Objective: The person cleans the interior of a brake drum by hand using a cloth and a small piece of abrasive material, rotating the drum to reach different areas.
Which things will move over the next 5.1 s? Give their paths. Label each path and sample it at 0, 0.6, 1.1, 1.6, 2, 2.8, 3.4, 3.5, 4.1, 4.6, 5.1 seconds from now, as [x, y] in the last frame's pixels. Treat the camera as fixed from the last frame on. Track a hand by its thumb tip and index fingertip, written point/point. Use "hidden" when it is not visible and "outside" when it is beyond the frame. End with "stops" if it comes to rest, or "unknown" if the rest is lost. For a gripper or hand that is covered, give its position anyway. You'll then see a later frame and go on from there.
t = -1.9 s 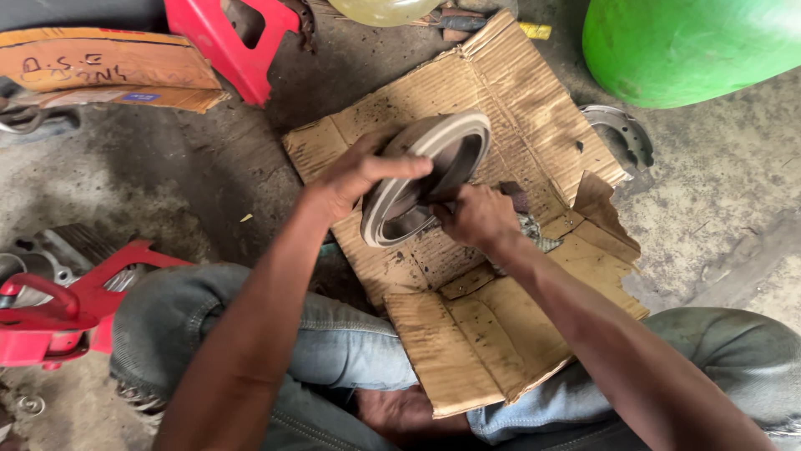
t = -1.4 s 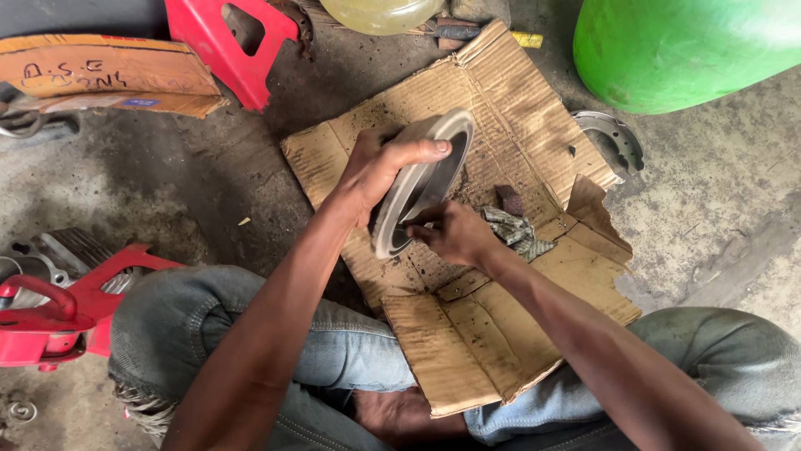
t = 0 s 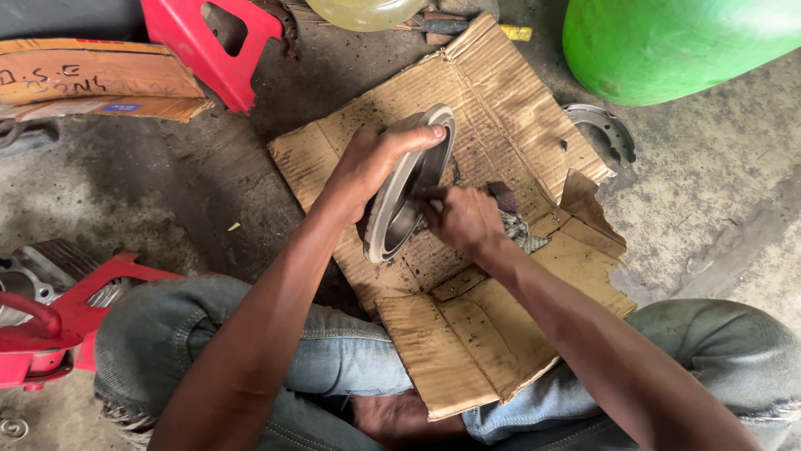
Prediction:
metal brake drum: [407, 182] [422, 179] [412, 178] [405, 171] [408, 173] [411, 175] [415, 167] [412, 167] [405, 178] [409, 176] [411, 175]
left hand: [435, 138]/[430, 142] [402, 226]/[410, 135] [403, 180]/[407, 132] [399, 148]/[409, 134] [408, 155]/[413, 141] [421, 162]/[419, 136] [402, 248]/[390, 121] [399, 239]/[394, 131] [403, 173]/[410, 138] [416, 175]/[419, 143] [416, 172]/[419, 147]
right hand: [419, 212]/[413, 202] [438, 205]/[435, 203] [413, 219]/[402, 212] [420, 210]/[410, 209] [421, 209]/[408, 203] [421, 207]/[413, 202] [433, 194]/[426, 186] [430, 194]/[422, 187] [422, 207]/[414, 199] [425, 205]/[419, 203] [447, 173]/[442, 165]

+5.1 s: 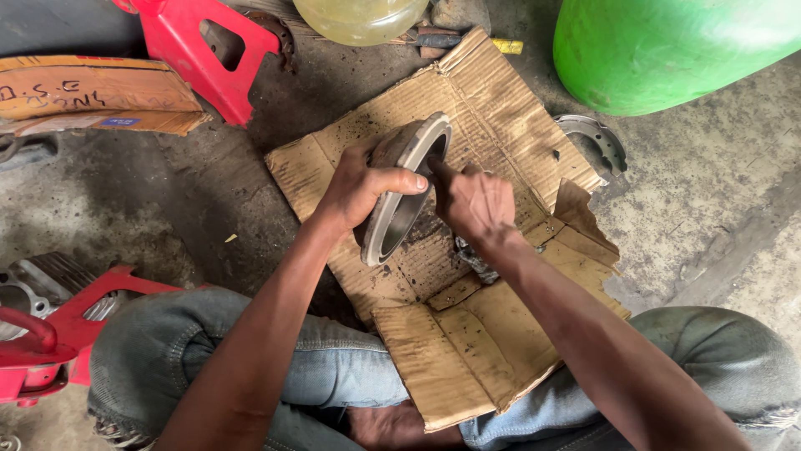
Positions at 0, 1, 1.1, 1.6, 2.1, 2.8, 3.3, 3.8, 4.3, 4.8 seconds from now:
left hand: [410, 184]/[413, 159] [413, 182]/[414, 151] [414, 181]/[413, 153] [412, 173]/[414, 149] [415, 176]/[411, 154] [382, 199]/[392, 140] [400, 167]/[404, 136] [419, 176]/[418, 151] [419, 172]/[417, 149] [415, 167]/[413, 145]
right hand: [441, 183]/[437, 176] [438, 185]/[434, 179] [443, 182]/[435, 167] [423, 213]/[421, 205] [434, 189]/[430, 182] [414, 238]/[401, 228] [425, 212]/[426, 211] [431, 200]/[439, 206] [437, 198]/[433, 206] [453, 178]/[433, 157]

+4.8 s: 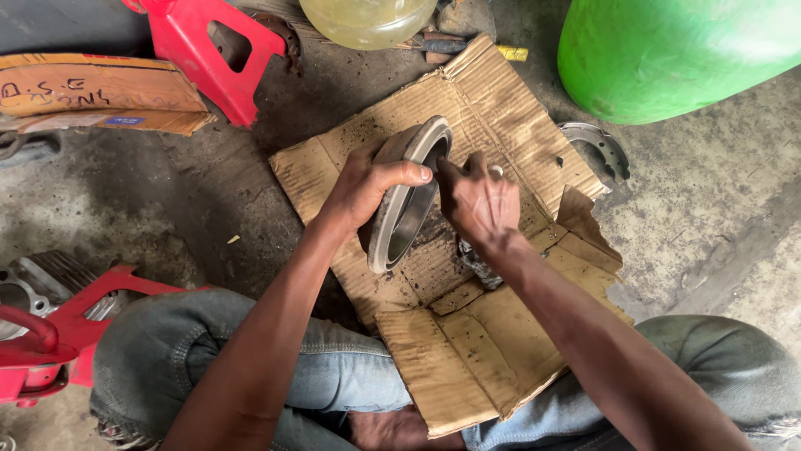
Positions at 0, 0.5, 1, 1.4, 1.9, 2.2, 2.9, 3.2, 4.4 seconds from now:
metal brake drum: [408, 193] [408, 196] [406, 191] [396, 159] [401, 154] [411, 194] [416, 194] [418, 197] [428, 207]
dirty striped cloth: [479, 263] [479, 263] [479, 263] [479, 263] [506, 259] [497, 266] [421, 181] [420, 227] [471, 304]
small maroon and blue sandpaper piece: [506, 213] [506, 213] [506, 213] [506, 213] [506, 213] [506, 213] [506, 213] [506, 213] [482, 180]
left hand: [419, 176]/[417, 153] [419, 175]/[415, 150] [403, 178]/[415, 144] [406, 236]/[439, 144] [367, 152]/[390, 118] [382, 191]/[387, 154] [392, 156]/[390, 152] [395, 168]/[395, 156] [379, 195]/[349, 213]
right hand: [455, 186]/[435, 165] [437, 220]/[418, 212] [465, 195]/[471, 184] [478, 210]/[483, 199] [475, 224]/[471, 224] [486, 250]/[474, 239] [438, 191]/[424, 182] [443, 242]/[418, 246] [472, 186]/[463, 170]

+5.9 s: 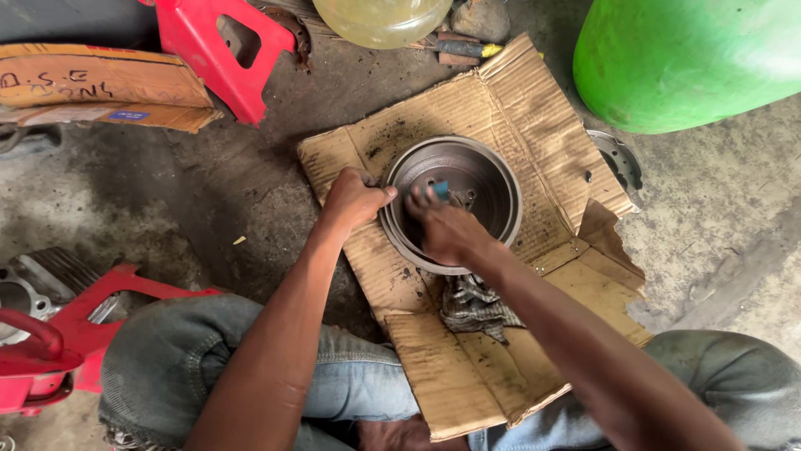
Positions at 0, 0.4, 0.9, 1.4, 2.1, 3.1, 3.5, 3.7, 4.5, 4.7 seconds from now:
small maroon and blue sandpaper piece: [439, 192] [427, 198] [428, 197] [423, 195] [412, 203] [412, 191] [410, 201] [412, 201] [428, 203] [422, 184]
left hand: [392, 192]/[372, 192] [388, 198]/[362, 191] [397, 198]/[368, 187] [393, 197]/[371, 186] [387, 184]/[378, 176] [389, 180]/[376, 170] [392, 181]/[380, 174] stops
right hand: [444, 234]/[407, 190] [459, 241]/[417, 223] [460, 249]/[447, 246] [456, 233]/[451, 240] [437, 240]/[433, 245] [440, 241]/[424, 231] [450, 227]/[441, 215] [438, 216]/[409, 200] [439, 239]/[435, 242] [430, 209]/[392, 199]

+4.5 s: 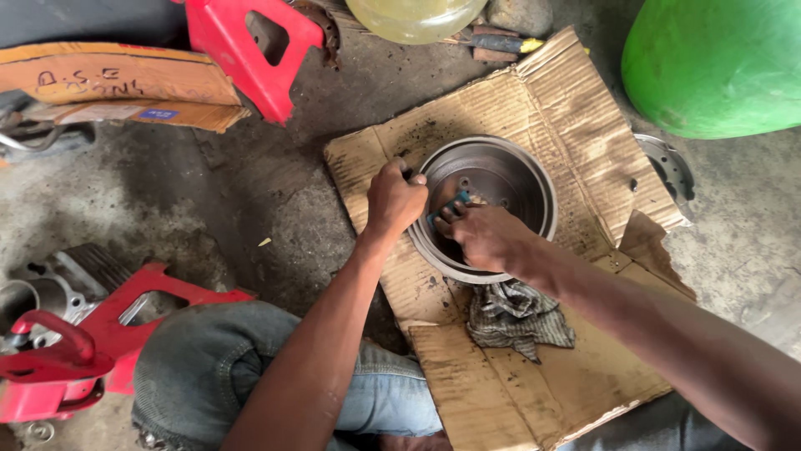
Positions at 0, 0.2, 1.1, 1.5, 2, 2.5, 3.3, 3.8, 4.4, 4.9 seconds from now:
small maroon and blue sandpaper piece: [461, 199] [456, 182] [450, 198] [455, 201] [467, 216] [458, 203] [442, 222] [437, 222] [432, 206] [442, 239]
right hand: [470, 236]/[465, 238] [462, 206]/[423, 195] [472, 217]/[421, 220] [480, 231]/[418, 214] [489, 250]/[446, 244] [468, 240]/[416, 215] [454, 230]/[454, 233] [448, 229]/[479, 230] [444, 218]/[459, 214] [447, 247]/[477, 246]

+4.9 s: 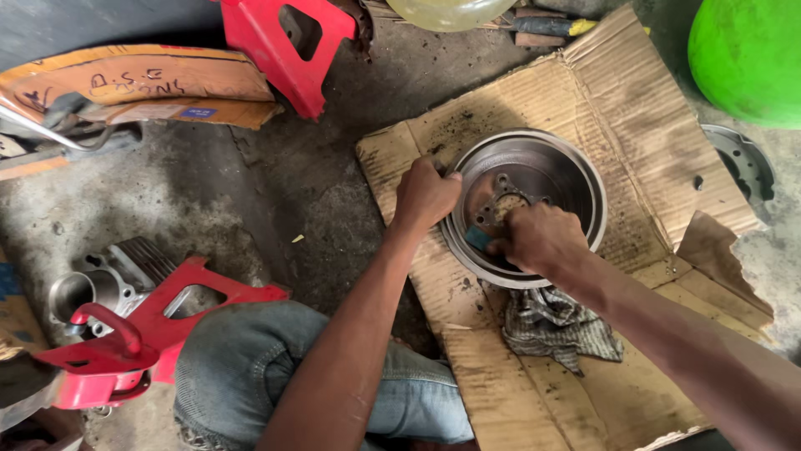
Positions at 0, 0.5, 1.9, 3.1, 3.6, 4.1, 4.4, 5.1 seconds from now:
small maroon and blue sandpaper piece: [478, 237] [467, 209] [480, 187] [489, 231] [488, 188] [495, 225] [494, 221] [480, 224]
left hand: [458, 176]/[446, 176] [462, 172]/[447, 174] [460, 184]/[441, 191] [450, 209]/[445, 209] [465, 198]/[443, 190] [451, 208]/[446, 208] [461, 199]/[444, 186] [454, 203]/[456, 212]
right hand: [484, 245]/[516, 245] [485, 219]/[507, 215] [480, 198]/[503, 192] [492, 246]/[521, 239] [507, 208]/[517, 205] [500, 245]/[527, 236] [502, 233]/[532, 234] [489, 245]/[517, 230]

